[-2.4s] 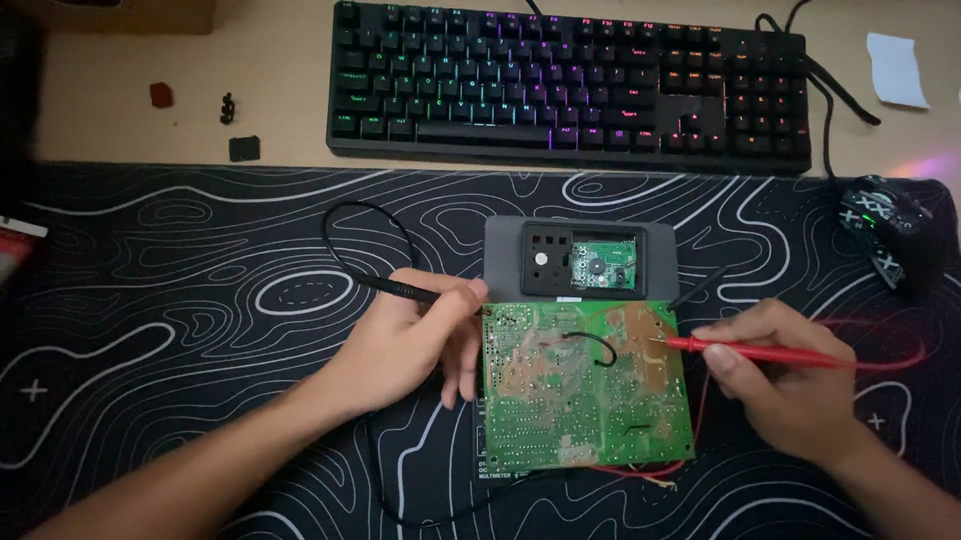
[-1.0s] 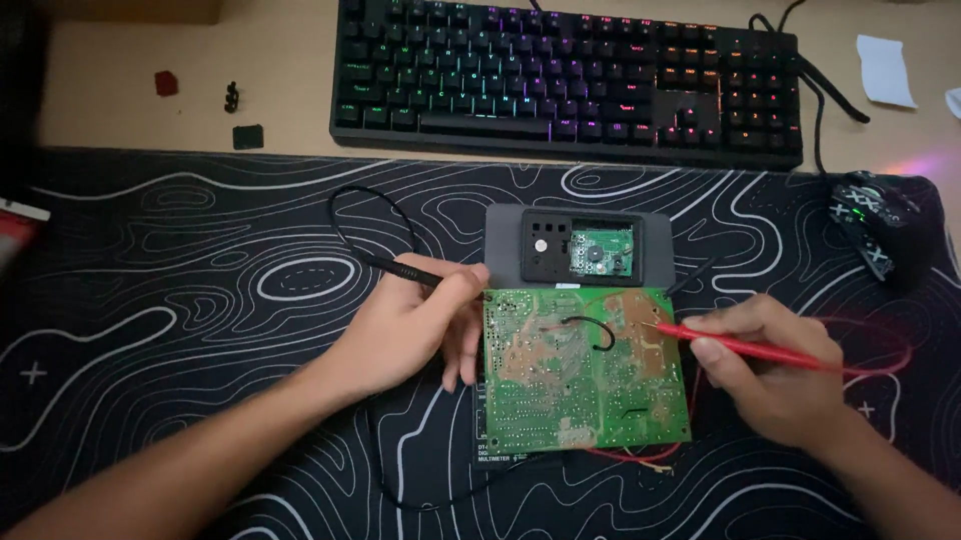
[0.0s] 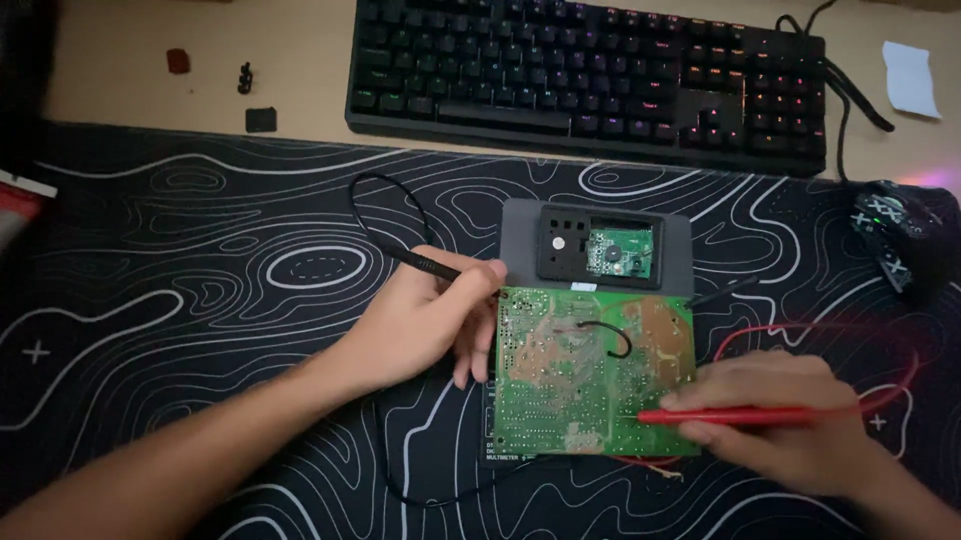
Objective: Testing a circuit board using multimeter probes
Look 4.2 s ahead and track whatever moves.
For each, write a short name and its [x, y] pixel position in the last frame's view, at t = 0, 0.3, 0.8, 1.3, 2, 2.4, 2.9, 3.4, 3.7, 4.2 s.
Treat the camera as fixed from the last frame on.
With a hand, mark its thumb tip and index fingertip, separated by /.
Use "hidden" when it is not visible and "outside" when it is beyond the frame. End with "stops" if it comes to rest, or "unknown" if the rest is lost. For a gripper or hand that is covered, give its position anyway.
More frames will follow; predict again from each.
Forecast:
red multimeter probe: [727, 415] [716, 429] [718, 403] [714, 403] [731, 414] [736, 415] [741, 425] [729, 454] [716, 444] [716, 439]
black multimeter probe: [431, 266] [431, 266] [433, 265] [429, 267] [430, 267] [428, 270] [425, 272] [422, 276] [425, 278] [418, 281]
left hand: [504, 271]/[480, 345] [506, 268]/[485, 350] [506, 269]/[485, 347] [503, 270]/[485, 349] [503, 269]/[488, 350] [503, 269]/[487, 349] [503, 271]/[488, 338] [501, 276]/[510, 317] [497, 272]/[493, 324] [492, 277]/[492, 328]
right hand: [682, 432]/[665, 405] [673, 434]/[652, 401] [683, 407]/[663, 378] [682, 405]/[662, 377] [692, 420]/[673, 373] [695, 419]/[670, 375] [698, 423]/[673, 394] [721, 482]/[667, 399] [686, 468]/[650, 382] [699, 476]/[656, 377]

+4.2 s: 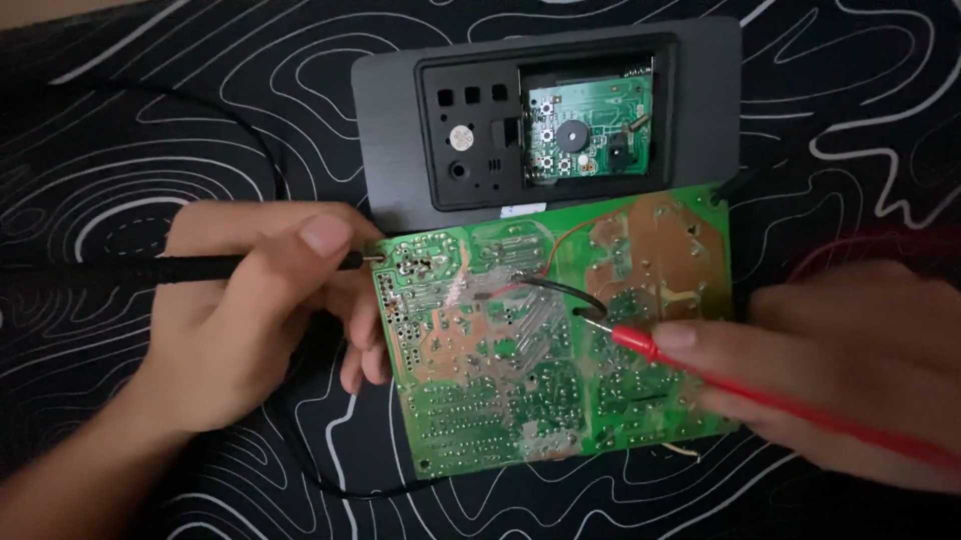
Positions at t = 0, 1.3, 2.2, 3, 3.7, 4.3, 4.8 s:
red multimeter probe: [758, 395] [732, 309] [700, 365] [723, 305] [739, 250] [731, 251] [729, 315]
black multimeter probe: [195, 268] [227, 229] [241, 219] [241, 221] [233, 223] stops
left hand: [342, 225]/[383, 296] [363, 216]/[372, 328] [362, 208]/[376, 328] [360, 211]/[373, 336] [356, 207]/[370, 333] [355, 214]/[369, 343] [361, 212]/[372, 334]
right hand: [731, 427]/[665, 317] [632, 357]/[647, 321] [609, 382]/[658, 375] [651, 356]/[621, 309] [660, 306]/[620, 288] [658, 309]/[607, 292] [670, 361]/[631, 293]

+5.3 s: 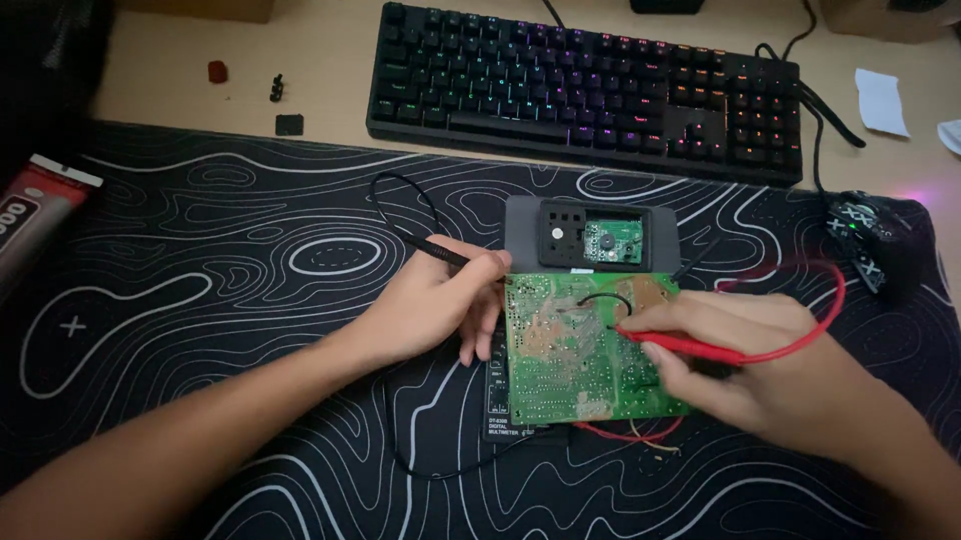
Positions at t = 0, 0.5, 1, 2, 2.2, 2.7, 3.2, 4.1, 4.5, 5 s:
red multimeter probe: [683, 345] [682, 329] [683, 342] [668, 323] [697, 348] [708, 342] [664, 336] [651, 307] [668, 315] [671, 309]
right hand: [648, 360]/[623, 333] [636, 344]/[624, 325] [637, 345]/[632, 336] [618, 347]/[620, 341] [647, 359]/[635, 342] [666, 349]/[649, 318] [613, 347]/[601, 321] [604, 331]/[597, 306] [621, 339]/[607, 316] [633, 343]/[612, 317]

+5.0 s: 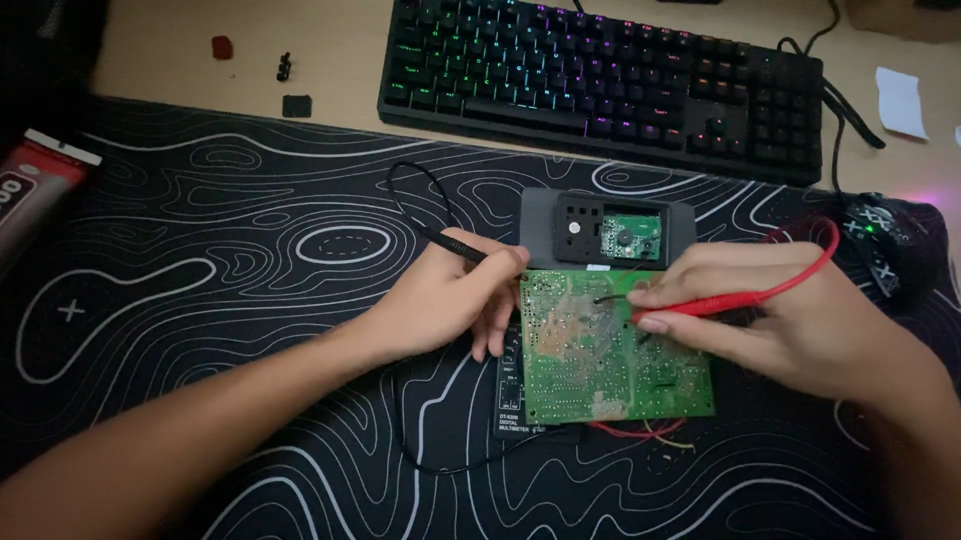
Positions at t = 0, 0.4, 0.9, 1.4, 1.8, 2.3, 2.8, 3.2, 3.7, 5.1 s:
red multimeter probe: [695, 307] [701, 308] [703, 296] [703, 288] [711, 305] [712, 304] [715, 304] [716, 308] [712, 307] [703, 356]
left hand: [530, 254]/[514, 313] [529, 252]/[512, 316] [527, 253]/[512, 315] [528, 253]/[508, 318] [529, 252]/[513, 312] [529, 253]/[515, 310] [528, 253]/[510, 321] [528, 253]/[506, 326] stops
right hand: [655, 341]/[632, 313] [657, 341]/[631, 313] [656, 323]/[626, 307] [657, 313]/[628, 309] [667, 328]/[631, 304] [661, 322]/[633, 311] [668, 326]/[630, 305] [667, 332]/[630, 312] [664, 334]/[625, 319] [683, 386]/[611, 312]

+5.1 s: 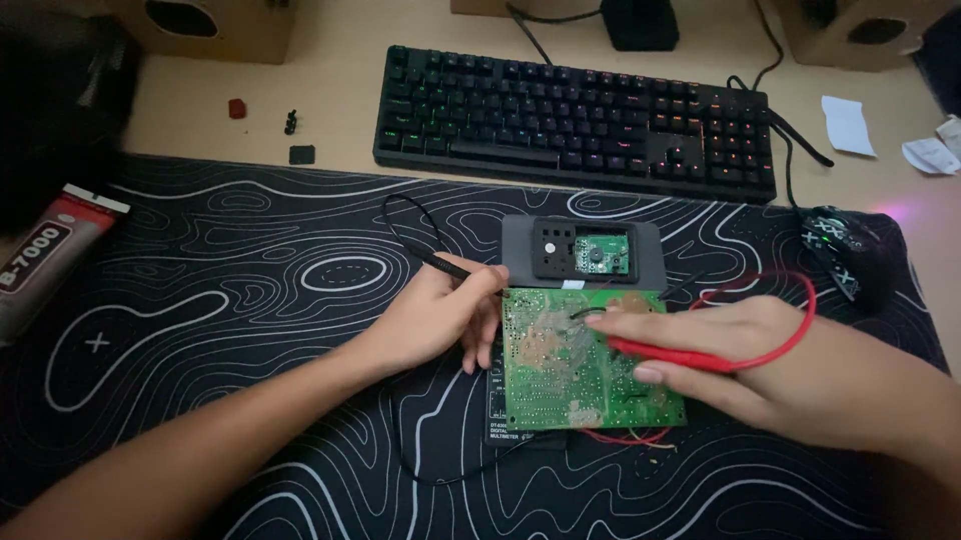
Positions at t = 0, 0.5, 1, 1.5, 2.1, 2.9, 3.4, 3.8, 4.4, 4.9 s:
red multimeter probe: [670, 355] [661, 328] [665, 361] [646, 352] [665, 323] [659, 319] [658, 325] [659, 332] [655, 317] [659, 315]
right hand: [654, 384]/[586, 321] [642, 347]/[580, 292] [640, 366]/[586, 306] [620, 353]/[578, 301] [643, 329]/[597, 295] [629, 357]/[585, 306] [622, 335]/[588, 303] [625, 350]/[587, 312] [623, 343]/[585, 308] [627, 337]/[584, 311]

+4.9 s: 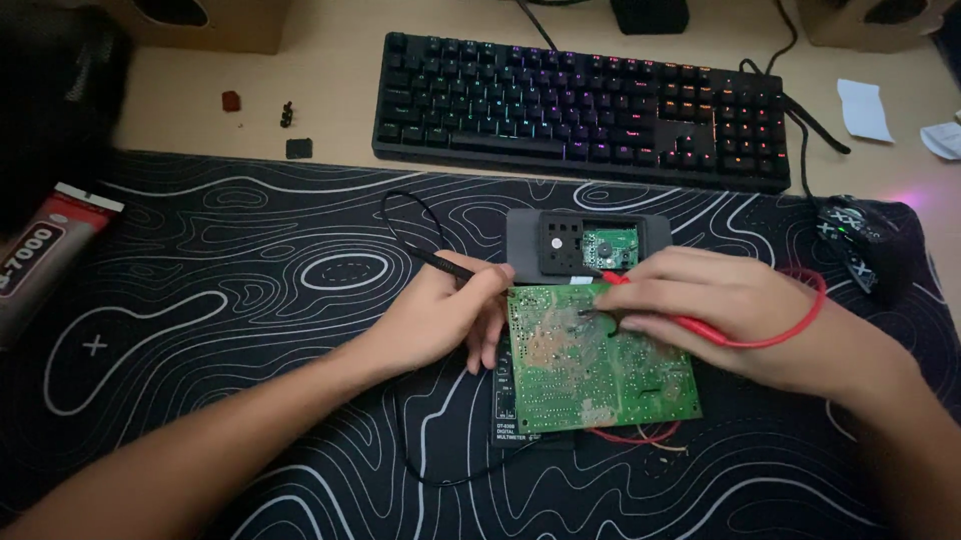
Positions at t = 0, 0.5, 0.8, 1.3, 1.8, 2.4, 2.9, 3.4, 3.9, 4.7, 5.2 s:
red multimeter probe: [668, 312] [657, 312] [652, 316] [648, 318] [648, 320] [649, 320] [631, 321] [632, 323] [636, 318] [648, 317] [652, 317]
right hand: [635, 336]/[590, 308] [632, 338]/[583, 310] [630, 341]/[574, 311] [628, 340]/[572, 317] [628, 342]/[576, 319] [628, 340]/[578, 315] [588, 323]/[595, 316] [594, 321]/[599, 315] [597, 326]/[601, 320] [608, 326]/[610, 319] [614, 328]/[615, 328]

